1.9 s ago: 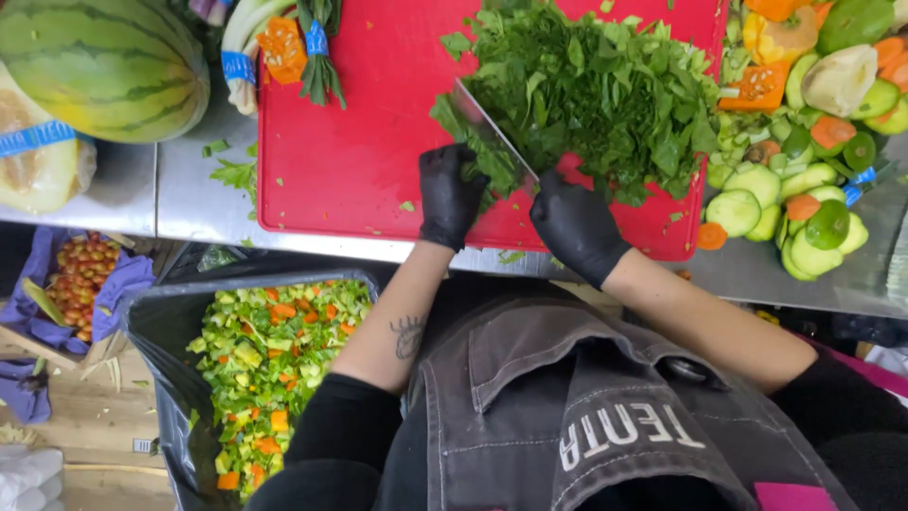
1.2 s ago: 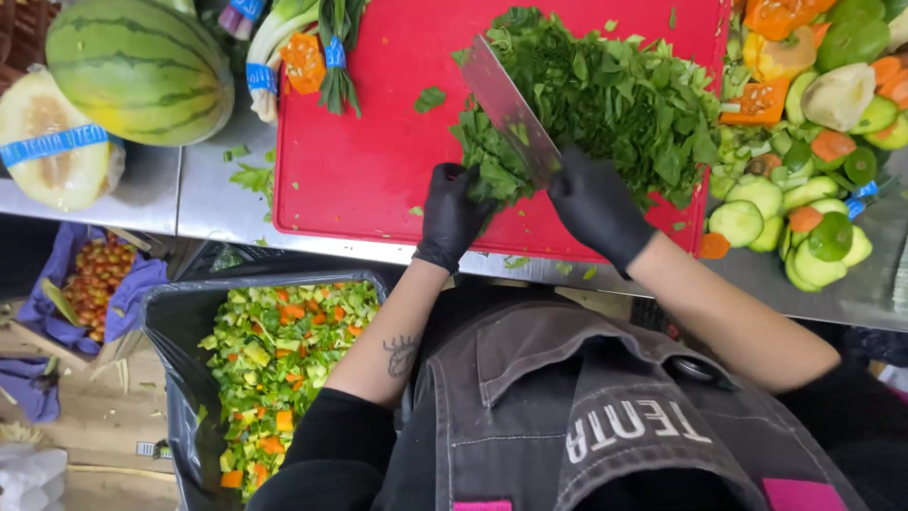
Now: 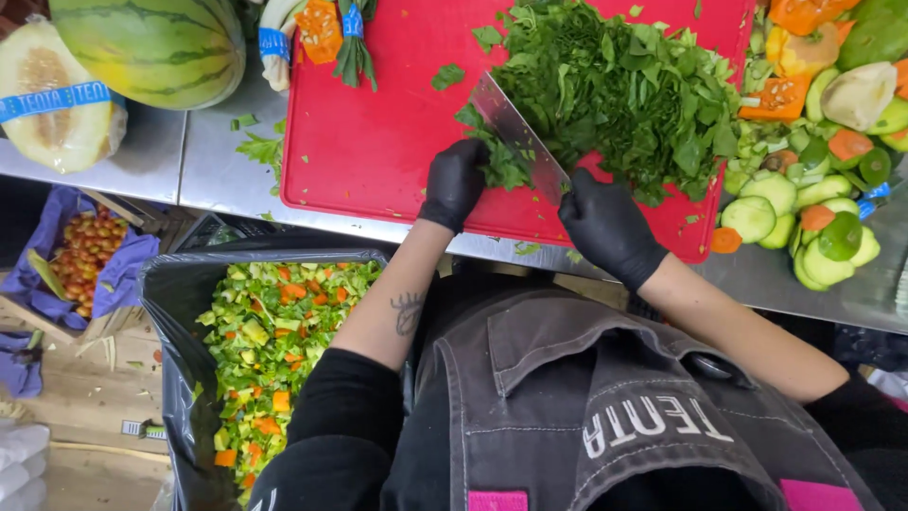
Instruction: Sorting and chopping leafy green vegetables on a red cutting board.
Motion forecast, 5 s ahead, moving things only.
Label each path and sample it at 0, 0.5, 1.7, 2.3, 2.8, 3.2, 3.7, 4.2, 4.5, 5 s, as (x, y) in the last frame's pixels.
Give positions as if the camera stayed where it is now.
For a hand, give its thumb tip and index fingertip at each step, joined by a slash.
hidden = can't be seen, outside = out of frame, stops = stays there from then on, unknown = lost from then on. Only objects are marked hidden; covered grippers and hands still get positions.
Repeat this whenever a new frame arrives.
steel cleaver with black handle: (519, 136) (498, 142) (483, 97) (694, 91) (748, 92) (757, 91) (761, 96) (763, 96) (773, 97) (765, 96)
pile of chopped leafy greens: (607, 97) (607, 97) (607, 97) (581, 102) (590, 103) (589, 101) (602, 104) (589, 103) stops
left hand: (474, 169)/(481, 157) (483, 170)/(467, 132) (498, 168)/(495, 150) (568, 134)/(562, 103) (547, 119)/(547, 104) (523, 119)/(526, 91) (541, 124)/(548, 106) (545, 132)/(545, 119) (542, 122)/(549, 109) (504, 126)/(510, 100)
right hand: (565, 200)/(574, 196) (538, 199)/(546, 195) (528, 159)/(534, 155) (721, 170)/(732, 173) (763, 176)/(767, 186) (775, 175)/(784, 190) (776, 182)/(778, 193) (780, 184)/(780, 190) (786, 185)/(782, 192) (779, 185)/(774, 185)

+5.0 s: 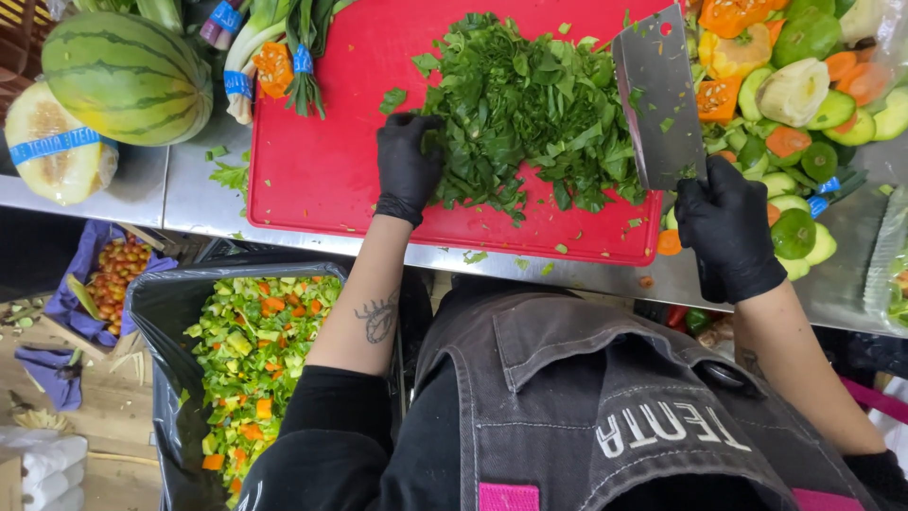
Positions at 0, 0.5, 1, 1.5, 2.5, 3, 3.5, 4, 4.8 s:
steel cleaver with black handle: (660, 101) (670, 100) (699, 103) (698, 102) (669, 101) (664, 101) (666, 105) (667, 107) (615, 132)
left hand: (436, 142)/(437, 118) (481, 144)/(472, 130) (470, 149)/(468, 129) (480, 144)/(474, 127) (463, 148)/(461, 132) (457, 122)/(448, 114) (472, 159)/(466, 129) (472, 144)/(464, 138) outside
right hand: (683, 185)/(680, 185) (691, 186)/(690, 189) (710, 190)/(711, 193) (713, 183)/(708, 182) (690, 182)/(684, 185) (686, 178)/(679, 184) (688, 184)/(679, 186) (687, 188)/(681, 185) (647, 200)/(654, 197)

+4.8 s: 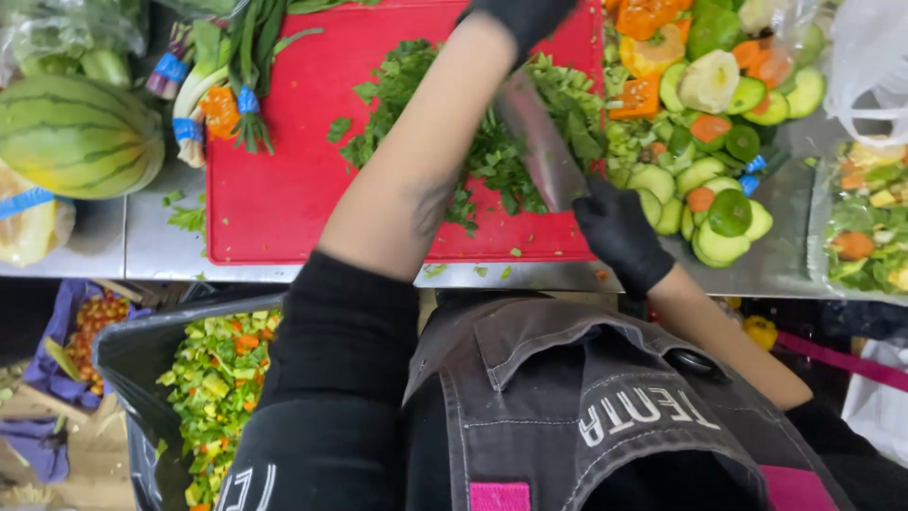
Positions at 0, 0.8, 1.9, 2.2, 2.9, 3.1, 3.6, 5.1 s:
steel cleaver with black handle: (542, 142) (549, 120) (438, 153) (430, 151) (430, 99) (439, 107) (441, 60) (516, 119)
left hand: outside (485, 34)/(463, 14) (420, 129)/(391, 88) (414, 123)/(377, 76) (427, 63)/(403, 25) (433, 68)/(405, 26) (433, 11)/outside (505, 55)/(477, 1)
right hand: (581, 201)/(588, 198) (596, 178)/(605, 173) (480, 155)/(479, 149) (467, 149)/(473, 145) (475, 98)/(479, 95) (479, 107)/(483, 104) (493, 63)/(500, 61) (560, 129)/(562, 126)

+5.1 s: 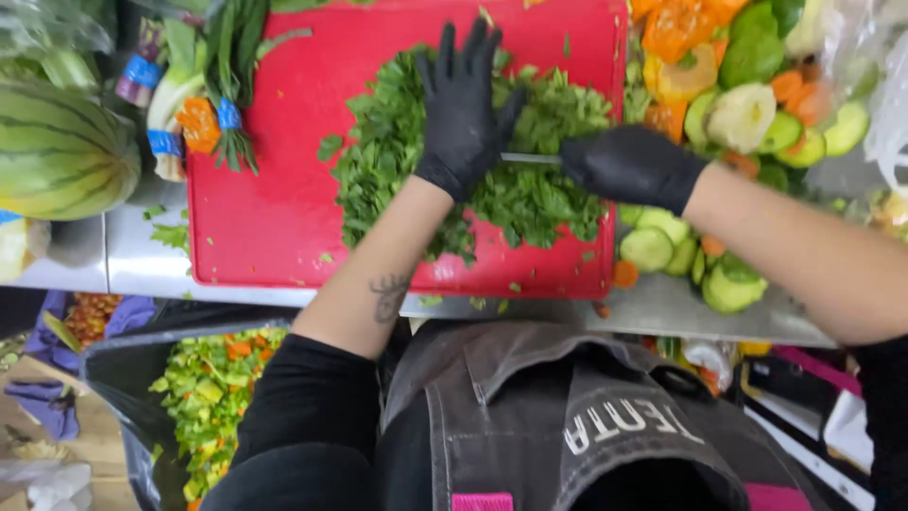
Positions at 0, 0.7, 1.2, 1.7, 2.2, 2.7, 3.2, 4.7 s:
steel cleaver with black handle: (528, 158) (640, 168) (534, 284) (564, 266) (415, 408) (191, 360) (307, 289) (517, 111)
pile of chopped leafy greens: (490, 163) (490, 163) (461, 134) (472, 118) (242, 352) (196, 473) (224, 437) (441, 101)
left hand: (520, 92)/(491, 31) (400, 188)/(321, 151) (481, 181)/(418, 119) (503, 167)/(425, 127) (281, 377)/(136, 423) outside (323, 392)/(283, 368) (437, 118)/(360, 49)
right hand: (576, 174)/(579, 169) (646, 222)/(641, 235) (521, 210)/(511, 202) (537, 195)/(524, 192) (328, 361)/(321, 354) (260, 368)/(275, 361) (378, 323)/(393, 328) (543, 184)/(548, 186)

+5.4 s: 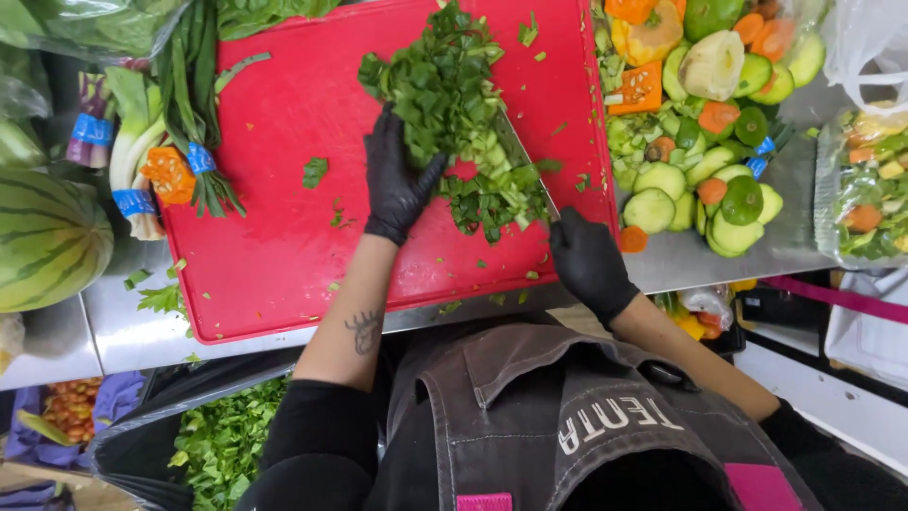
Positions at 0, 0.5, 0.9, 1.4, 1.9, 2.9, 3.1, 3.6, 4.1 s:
steel cleaver with black handle: (525, 163) (552, 27) (430, 71) (546, 157) (504, 136) outside (234, 475) (221, 457) (310, 495)
pile of chopped leafy greens: (457, 125) (435, 125) (452, 147) (458, 176) (452, 151) outside outside outside (264, 486)
left hand: (439, 155)/(395, 115) (340, 152)/(268, 136) (437, 114)/(376, 42) (477, 239)/(412, 156) (515, 176)/(458, 125) (277, 509)/outside outside (297, 458)/(248, 459) (237, 458)/(214, 474)
right hand: (560, 226)/(566, 226) (583, 87)/(589, 93) (506, 101)/(510, 99) (576, 208)/(582, 213) (514, 195)/(511, 204) (298, 464)/(297, 452) (303, 427)/(302, 412) (301, 399)/(293, 394) (372, 451)/(381, 452)

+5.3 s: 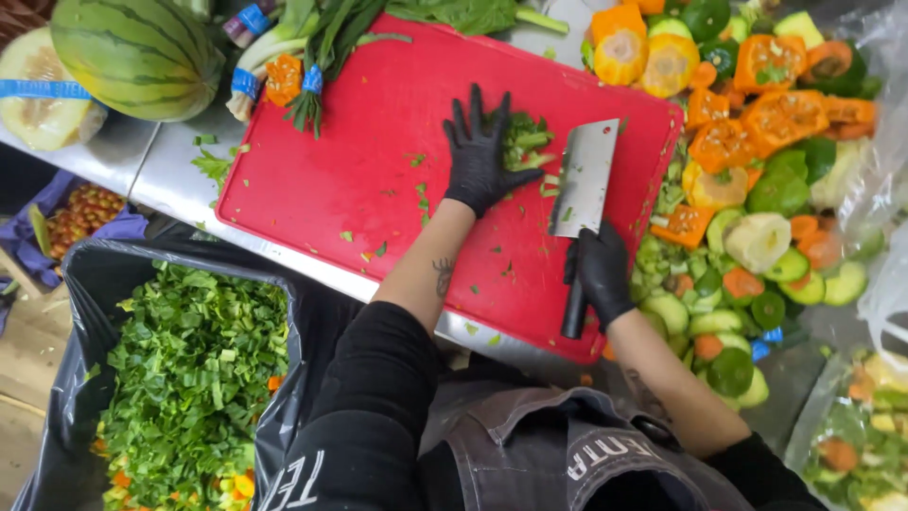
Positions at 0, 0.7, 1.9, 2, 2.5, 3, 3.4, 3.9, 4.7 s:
steel cleaver with black handle: (585, 177) (236, 230) (553, 197) (550, 195) (538, 196) stops
clear plastic bag of chard: hidden outside outside outside outside outside outside outside (445, 153)
loose chard leaf with stem: hidden hidden outside outside outside (273, 43) (272, 54) outside outside
left hand: (541, 176)/(506, 96) (248, 249)/(211, 227) (307, 211)/(300, 230) (297, 208)/(289, 226) (271, 159)/(261, 150) (294, 33)/(310, 31) (289, 68)/(309, 64) outside (450, 155)/(442, 126)
right hand: (582, 232)/(576, 235) (321, 303)/(312, 285) (565, 249)/(585, 246) (564, 238)/(586, 233) outside (321, 4)/outside outside outside (592, 250)/(607, 189)

